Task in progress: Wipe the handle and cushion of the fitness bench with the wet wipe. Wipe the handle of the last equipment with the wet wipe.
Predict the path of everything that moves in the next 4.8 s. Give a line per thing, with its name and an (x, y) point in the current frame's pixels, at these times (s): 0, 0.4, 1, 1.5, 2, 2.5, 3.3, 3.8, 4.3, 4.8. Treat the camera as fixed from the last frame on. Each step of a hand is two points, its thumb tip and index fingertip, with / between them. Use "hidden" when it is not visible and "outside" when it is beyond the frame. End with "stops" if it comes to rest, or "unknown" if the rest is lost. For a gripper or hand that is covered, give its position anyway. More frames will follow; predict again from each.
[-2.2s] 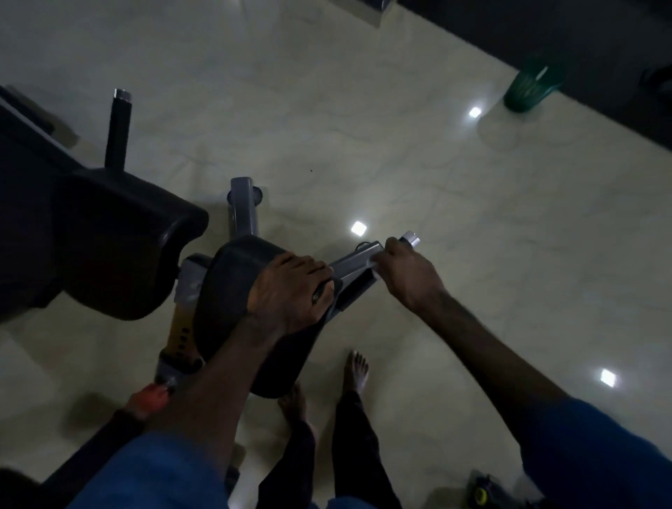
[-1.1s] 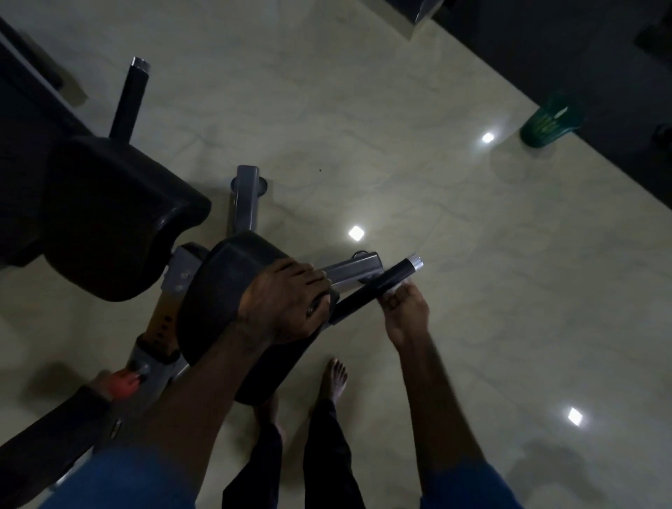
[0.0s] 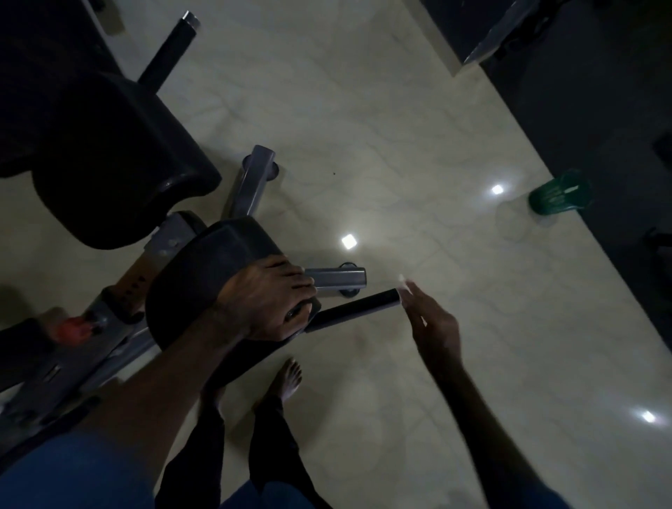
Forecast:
white wet wipe: (402, 281) (403, 287) (417, 306) (447, 353) (480, 405) outside outside hidden hidden hidden
left hand: (304, 305)/(308, 290) (303, 305)/(309, 289) (304, 305)/(309, 290) (305, 307)/(306, 294) (426, 353)/(424, 344) outside outside outside outside outside
right hand: (404, 304)/(405, 287) (407, 293)/(404, 282) (421, 304)/(420, 297) (347, 307)/(339, 302) (508, 416)/(495, 406) outside outside unknown

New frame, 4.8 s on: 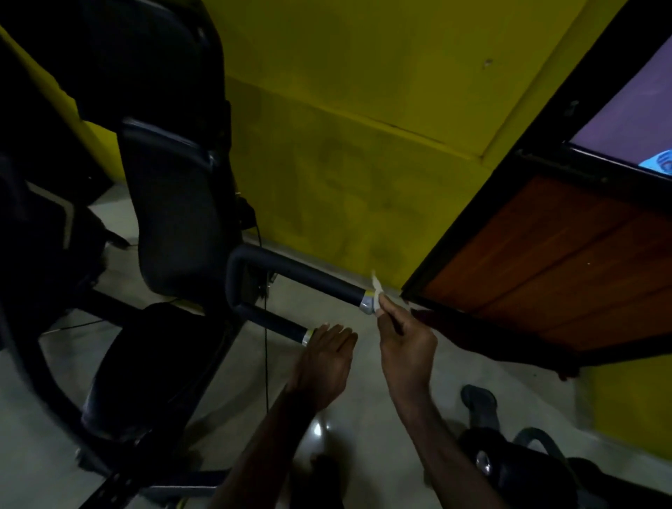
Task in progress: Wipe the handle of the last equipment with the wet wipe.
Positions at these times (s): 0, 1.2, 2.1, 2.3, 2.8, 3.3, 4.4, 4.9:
white wet wipe: (377, 292) (358, 312) (335, 303) (337, 303) (342, 302) (333, 281) (344, 303) (316, 278)
left hand: (346, 356)/(350, 336) (345, 350)/(333, 338) (344, 346)/(326, 337) (343, 341)/(323, 334) stops
right hand: (385, 313)/(385, 295) (374, 301)/(361, 292) (334, 301)/(329, 301) (353, 302)/(347, 307) (334, 292)/(326, 298) (344, 281)/(339, 277) (362, 302)/(345, 305) unknown

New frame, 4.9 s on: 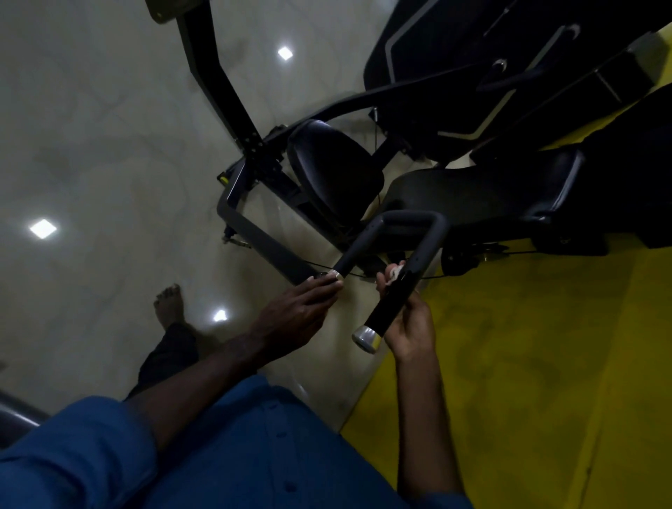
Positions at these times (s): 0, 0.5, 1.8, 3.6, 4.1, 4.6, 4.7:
white wet wipe: (402, 289) (434, 266) (410, 251) hidden (450, 222) (422, 230) (421, 230)

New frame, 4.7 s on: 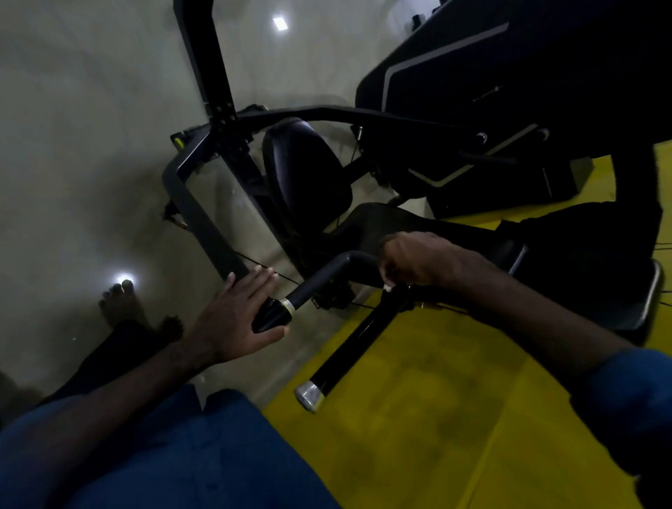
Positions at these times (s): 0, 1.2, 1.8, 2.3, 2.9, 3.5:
white wet wipe: (387, 287) (403, 266) (386, 269) (372, 271) (383, 261) (360, 266)
right hand: (385, 275)/(387, 271) (408, 287)/(398, 278) unknown

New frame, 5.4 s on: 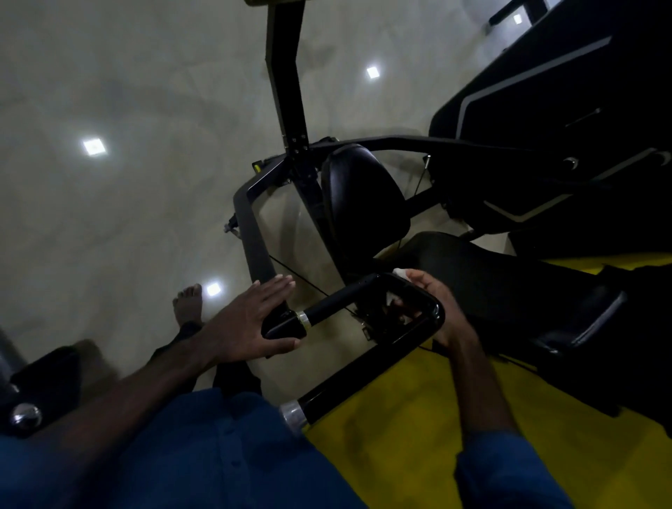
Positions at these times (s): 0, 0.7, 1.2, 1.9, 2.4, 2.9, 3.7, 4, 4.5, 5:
white wet wipe: (400, 275) (393, 272) (364, 277) (364, 272) (364, 269) (305, 304) (355, 304) (320, 314) (430, 330) (377, 290)
left hand: (298, 340)/(293, 279) (296, 325)/(289, 274) (279, 283)/(285, 265) (271, 280)/(284, 265) (270, 278)/(284, 266) (273, 278)/(284, 266) (274, 289)/(286, 268) (273, 290)/(286, 269) (279, 288)/(284, 266) (284, 287)/(280, 263)
right hand: (406, 283)/(398, 276) (400, 267)/(394, 268) (371, 277)/(359, 274) (313, 308)/(306, 311) (365, 274)/(364, 271) (311, 306)/(311, 300) (355, 308)/(359, 304) (322, 318)/(330, 313) (432, 341)/(444, 335) (376, 297)/(375, 295)

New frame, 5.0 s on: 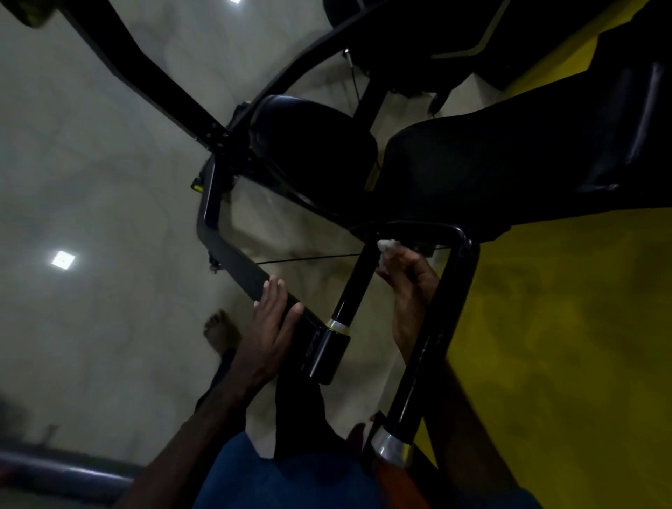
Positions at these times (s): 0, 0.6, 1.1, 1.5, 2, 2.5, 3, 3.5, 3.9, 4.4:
white wet wipe: (386, 247) (363, 312) (373, 230) (372, 235) (341, 291) (391, 289) (562, 161) outside outside outside
left hand: (296, 307)/(279, 280) (296, 307)/(277, 280) (295, 306)/(276, 280) (294, 306)/(276, 281) (295, 306)/(277, 280) (302, 298)/(290, 276) (418, 101)/(421, 73) outside unknown
right hand: (390, 256)/(387, 252) (360, 315)/(354, 312) (384, 234)/(373, 221) (374, 244)/(360, 240) (338, 303)/(325, 305) (388, 283)/(384, 289) (583, 153)/(574, 145) outside outside outside

